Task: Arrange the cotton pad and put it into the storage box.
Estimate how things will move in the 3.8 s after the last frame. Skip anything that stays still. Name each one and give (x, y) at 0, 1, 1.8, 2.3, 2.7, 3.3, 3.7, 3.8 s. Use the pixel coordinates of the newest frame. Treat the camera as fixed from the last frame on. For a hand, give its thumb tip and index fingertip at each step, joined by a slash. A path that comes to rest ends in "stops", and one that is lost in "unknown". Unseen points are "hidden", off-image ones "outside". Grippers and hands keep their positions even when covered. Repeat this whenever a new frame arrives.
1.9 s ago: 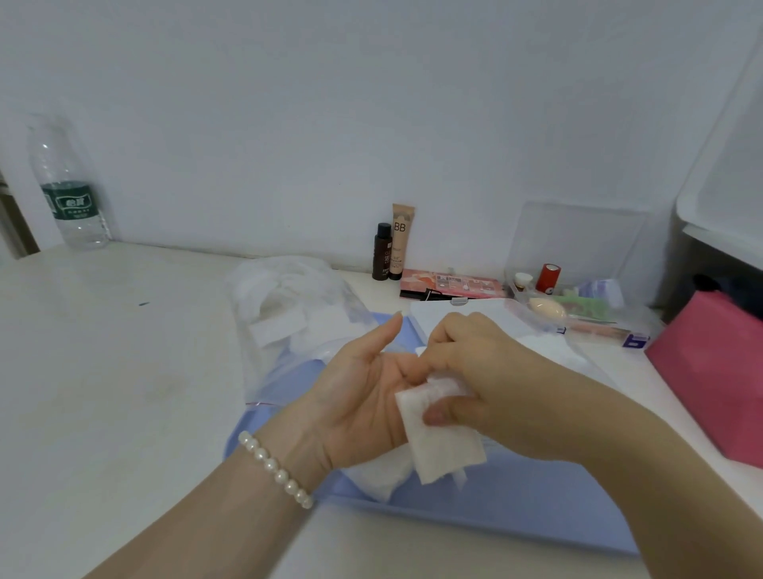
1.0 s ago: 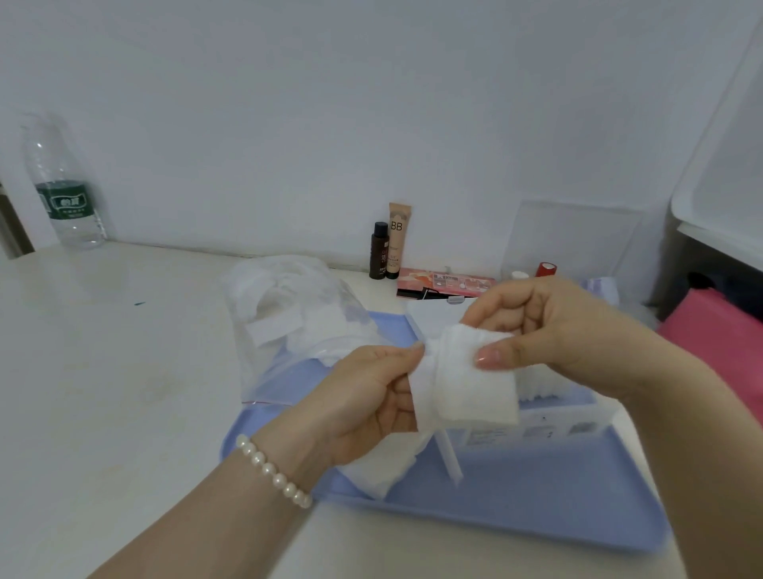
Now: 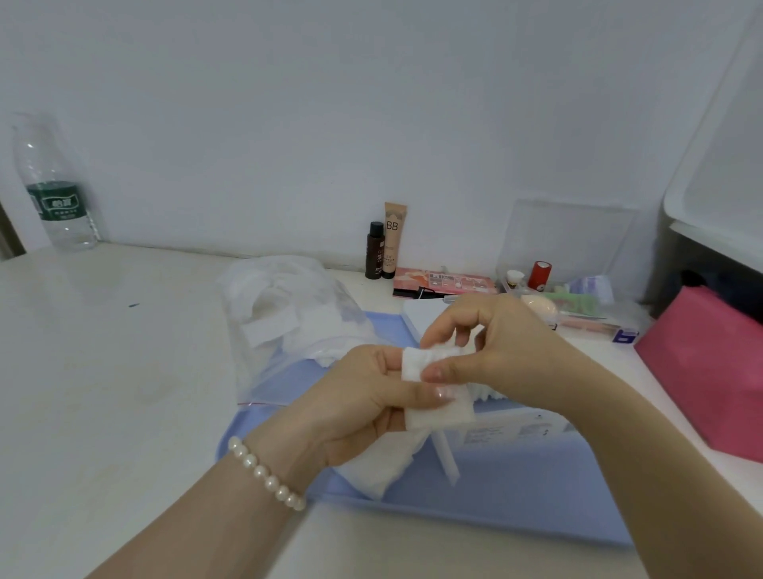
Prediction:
stack of white cotton pads: (436, 388) (521, 330) (491, 403) (480, 408) (462, 405) hidden hidden hidden
clear plastic zip bag: (290, 324) (290, 324) (290, 324) (290, 324) (290, 324) (305, 319) (306, 317) (307, 313)
left hand: (456, 398)/(463, 386) (442, 368)/(431, 353) (458, 401)/(457, 393) (467, 404)/(444, 396) (406, 333)/(380, 354) (314, 361)/(343, 356) (268, 307)/(314, 273) (261, 304)/(311, 265)
right hand: (417, 373)/(417, 342) (492, 296)/(540, 294) (475, 377)/(497, 364) (456, 386)/(500, 391) (451, 370)/(480, 391) (395, 451)/(359, 412) (394, 432)/(359, 424) (387, 413)/(342, 405)

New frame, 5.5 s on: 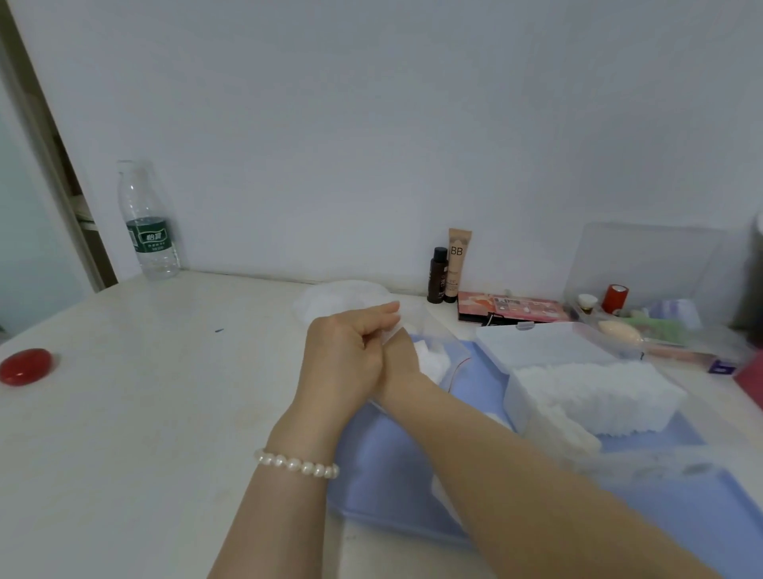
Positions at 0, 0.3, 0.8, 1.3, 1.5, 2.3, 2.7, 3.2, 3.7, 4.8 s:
clear plastic zip bag: (364, 316) (369, 334) (389, 357) (388, 364) (384, 363) (404, 359) stops
bunch of white cotton pads: hidden (410, 374) (435, 402) (486, 377) (531, 371) (520, 362) (519, 368) (518, 354) (536, 365) (506, 364)
left hand: (371, 327)/(394, 310) (389, 334)/(412, 320) (385, 347)/(404, 343) (391, 345)/(415, 336) (450, 325)/(465, 315) (517, 382)/(520, 359) (517, 382)/(515, 356) (517, 363)/(512, 334) (543, 380)/(532, 339) (508, 355)/(499, 339)
right hand: (367, 330)/(371, 312) (435, 408)/(425, 408) (440, 404)/(419, 360) (460, 353)/(471, 346) (511, 323)/(505, 318) (543, 325)/(544, 322) (599, 294)/(602, 291) (557, 307)/(553, 314) (576, 306)/(568, 317) (503, 345)/(533, 353)

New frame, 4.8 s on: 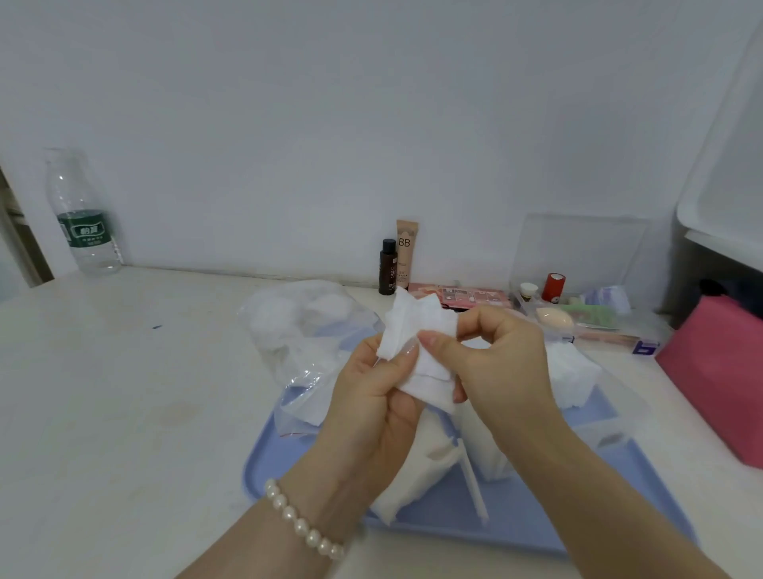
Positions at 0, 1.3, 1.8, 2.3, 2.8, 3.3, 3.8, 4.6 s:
bunch of white cotton pads: (422, 349) (450, 370) (441, 367) (447, 347) (454, 385) (449, 387) (462, 369) (450, 350)
left hand: (420, 339)/(422, 325) (421, 343)/(444, 344) (414, 341)/(441, 337) (407, 336)/(434, 325) (411, 356)/(447, 356) (419, 360)/(456, 361) (424, 353)/(461, 352) (420, 362)/(442, 346)
right hand: (418, 330)/(444, 337) (457, 350)/(462, 349) (434, 344)/(456, 329) (463, 311)/(480, 303) (457, 393)/(459, 368) (436, 394)/(449, 375) (458, 379)/(469, 360) (450, 340)/(464, 326)

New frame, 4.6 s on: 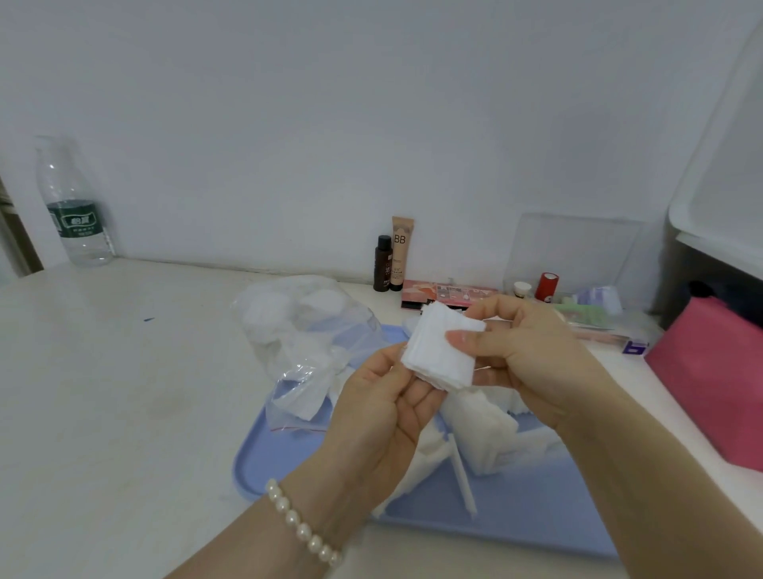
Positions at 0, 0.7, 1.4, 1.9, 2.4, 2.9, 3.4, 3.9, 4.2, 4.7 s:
clear plastic zip bag: (306, 341) (306, 341) (306, 341) (306, 341) (306, 341) (306, 341) (311, 343) (313, 347) (320, 352) (308, 341)
bunch of white cotton pads: (442, 346) (468, 347) (514, 396) (504, 397) (497, 402) hidden hidden hidden hidden hidden
bunch of white cotton pads: hidden hidden (375, 397) (375, 397) (375, 397) (375, 397) (370, 400) (383, 413) (408, 408) (412, 383)
left hand: (413, 357)/(435, 342) (448, 359)/(459, 342) (519, 481)/(530, 418) (510, 481)/(525, 411) (385, 397)/(382, 398) (343, 377)/(335, 360) (359, 374)/(367, 363) (389, 377)/(376, 398) (427, 433)/(407, 378) (403, 368)/(430, 356)
right hand: (443, 336)/(458, 322) (465, 342)/(458, 336) (515, 386)/(525, 376) (501, 405)/(527, 408) (479, 363)/(517, 413) (347, 406)/(335, 385) (427, 348)/(387, 345) (439, 360)/(402, 354) (427, 381)/(404, 349) (459, 352)/(412, 348)

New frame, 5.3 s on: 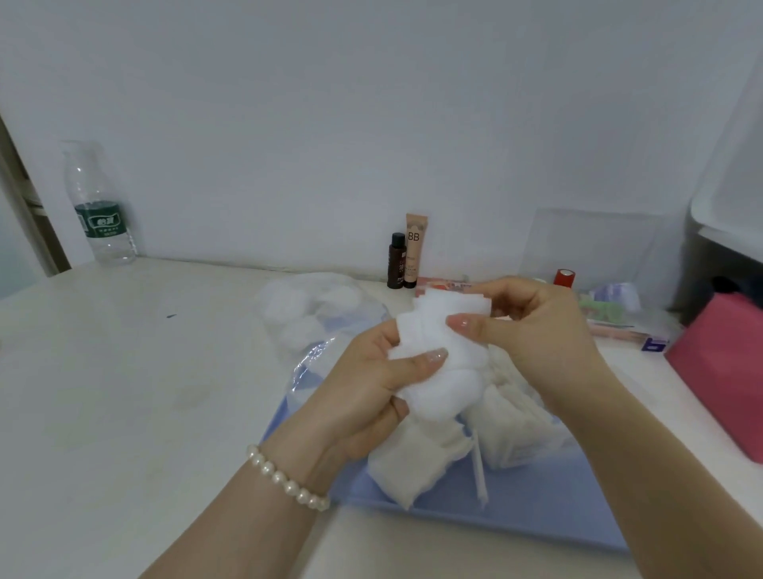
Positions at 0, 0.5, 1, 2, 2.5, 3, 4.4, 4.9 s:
bunch of white cotton pads: (441, 352) (445, 345) (436, 346) (463, 344) (461, 338) (462, 331) (457, 340) (463, 335)
left hand: (449, 359)/(460, 328) (455, 376)/(463, 332) (440, 361)/(451, 325) (436, 338)/(458, 327) (413, 312)/(472, 320) (443, 355)/(465, 334) (418, 328)/(459, 326) (430, 334)/(460, 324)
right hand: (447, 322)/(457, 297) (464, 308)/(450, 303) (535, 315)/(535, 319) (452, 333)/(475, 307) (438, 343)/(457, 337) (485, 296)/(495, 290) (468, 352)/(490, 348) (458, 339)/(477, 329)

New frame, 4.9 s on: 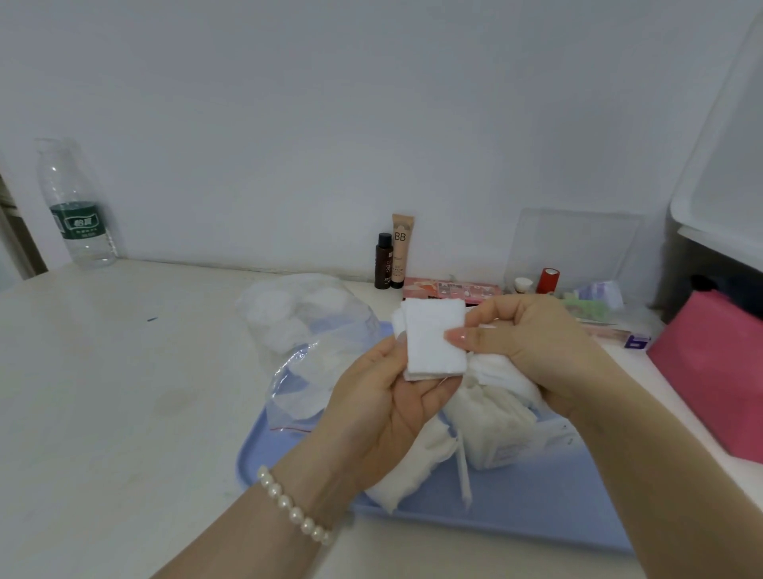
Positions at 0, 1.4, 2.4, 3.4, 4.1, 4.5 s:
bunch of white cotton pads: (433, 339) (422, 345) (408, 326) (434, 376) (453, 394) (440, 375)
left hand: (414, 335)/(444, 325) (459, 347)/(494, 309) (409, 323)/(428, 320) (423, 365)/(435, 355) (459, 379)/(474, 380) (451, 377)/(466, 363)
right hand: (441, 340)/(460, 330) (429, 347)/(437, 308) (434, 311)/(452, 302) (453, 369)/(447, 366) (461, 347)/(452, 349) (469, 329)/(460, 325)

